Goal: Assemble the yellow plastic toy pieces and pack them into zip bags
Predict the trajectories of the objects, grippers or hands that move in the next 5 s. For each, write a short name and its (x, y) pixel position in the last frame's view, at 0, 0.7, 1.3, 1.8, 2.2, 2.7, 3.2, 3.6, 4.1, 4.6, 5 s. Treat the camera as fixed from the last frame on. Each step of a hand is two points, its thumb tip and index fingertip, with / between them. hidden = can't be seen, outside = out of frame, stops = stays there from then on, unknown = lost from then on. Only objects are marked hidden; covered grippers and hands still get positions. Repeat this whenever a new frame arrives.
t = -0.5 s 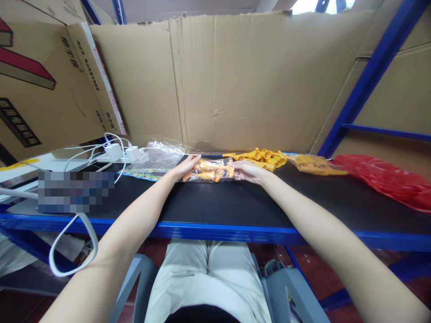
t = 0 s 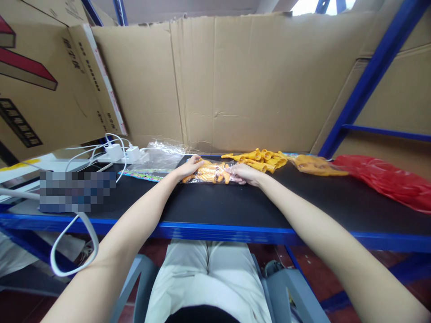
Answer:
clear zip bag with colorful header: (211, 172) (212, 173) (211, 172) (210, 177) (210, 180) (213, 184) (216, 187) (217, 190) (219, 191) (219, 189) (218, 186)
right hand: (224, 169)/(232, 176) (224, 171)/(230, 179) (229, 166)/(228, 171) (238, 164)/(238, 166) (233, 166)/(242, 177) (234, 164)/(235, 165) (236, 166)/(236, 165) (233, 167)/(233, 166) (234, 170)/(232, 167) (236, 171)/(235, 168) (240, 170)/(236, 172)

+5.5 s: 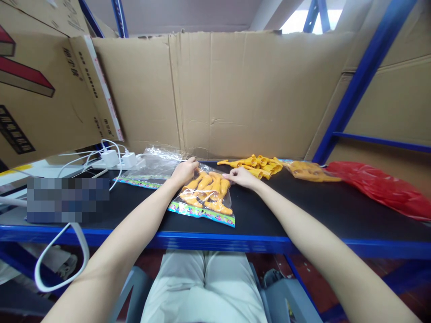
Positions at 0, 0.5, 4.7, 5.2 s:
clear zip bag with colorful header: (206, 193) (209, 198) hidden (317, 173)
left hand: (194, 168)/(196, 172) (200, 168)/(204, 170) (191, 168)/(198, 166) (184, 172)/(184, 165)
right hand: (223, 175)/(230, 180) (219, 176)/(218, 177) unknown

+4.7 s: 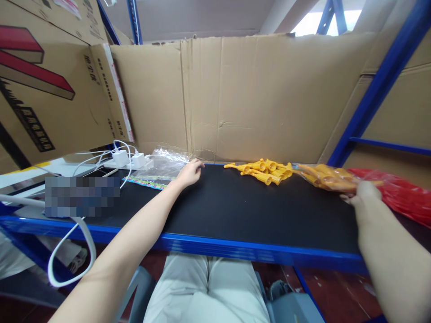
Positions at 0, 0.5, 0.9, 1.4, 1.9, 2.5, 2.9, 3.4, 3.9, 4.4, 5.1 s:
clear zip bag with colorful header: hidden hidden hidden (165, 163) (165, 164) (177, 153) (204, 162) (212, 172) (203, 169) (200, 170) (199, 174)
yellow plastic toy horn: hidden hidden hidden hidden hidden (236, 167) (236, 167) (236, 167) (237, 169) (232, 161) (229, 180)
left hand: (198, 170)/(205, 169) (191, 174)/(191, 167) (179, 175)/(180, 170) (178, 172)/(180, 167) (177, 173)/(181, 168) (187, 156)/(192, 151) (205, 172)/(216, 169) (209, 178)/(216, 179) (196, 179)/(204, 179) (193, 176)/(198, 176) (201, 174)/(201, 173)

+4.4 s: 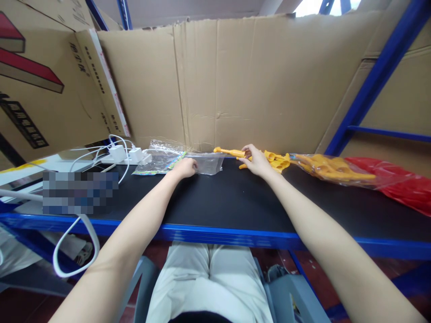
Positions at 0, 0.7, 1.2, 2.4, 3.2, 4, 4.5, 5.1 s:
clear zip bag with colorful header: (199, 163) (198, 167) (201, 167) (198, 165) (203, 168) (214, 172) (216, 173) (208, 170)
yellow plastic toy horn: (230, 153) (227, 172) (230, 169) (221, 172) (211, 171) (210, 172) (209, 174) (197, 172)
left hand: (192, 169)/(197, 169) (199, 167)/(200, 166) (211, 176)/(206, 175) (217, 171)/(215, 173) (180, 165)/(181, 163) (188, 168)/(195, 164) (196, 169)/(200, 166) (187, 164)/(186, 157)
right hand: (241, 159)/(241, 152) (240, 179)/(238, 173) (240, 175)/(243, 172) (220, 176)/(218, 171) (220, 173)/(219, 168) (221, 178)/(219, 176) (224, 179)/(220, 175) (240, 162)/(239, 164)

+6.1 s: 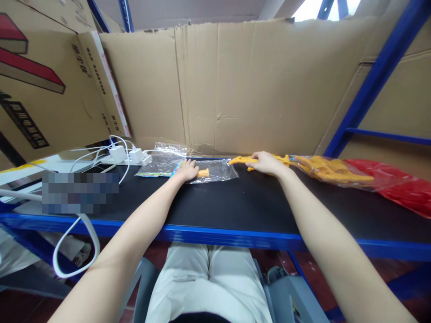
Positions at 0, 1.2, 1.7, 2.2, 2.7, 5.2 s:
clear zip bag with colorful header: (207, 170) (215, 176) (217, 177) (217, 176) (219, 178) (215, 172)
yellow plastic toy horn: (201, 173) (204, 181) stops
yellow plastic toy horn: (243, 161) (221, 170) (219, 172) (214, 169) (217, 169) (209, 166)
left hand: (198, 166)/(196, 161) (208, 161)/(211, 161) (204, 158)/(207, 161) (199, 156)/(206, 160) (202, 155)/(210, 161) (205, 168)/(206, 165)
right hand: (247, 164)/(250, 163) (224, 175)/(220, 168) (229, 179)/(232, 176) (224, 174)/(227, 172) (226, 172)/(231, 174) (247, 171)/(254, 175)

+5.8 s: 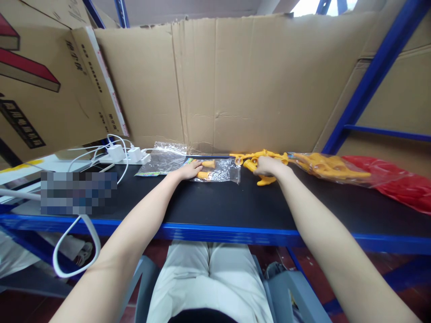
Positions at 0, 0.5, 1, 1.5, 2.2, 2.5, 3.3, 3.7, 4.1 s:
yellow plastic toy horn: (251, 166) (232, 169) (228, 166) (227, 166) (225, 169) (221, 169) (223, 167) (224, 169) hidden
right hand: (255, 173)/(258, 173) (238, 171)/(239, 171) (233, 168)/(236, 169) (231, 168)/(234, 169) (230, 173)/(230, 171) (226, 171)/(226, 169) (227, 170)/(226, 165) (227, 169)/(227, 166) (221, 176)/(216, 175)

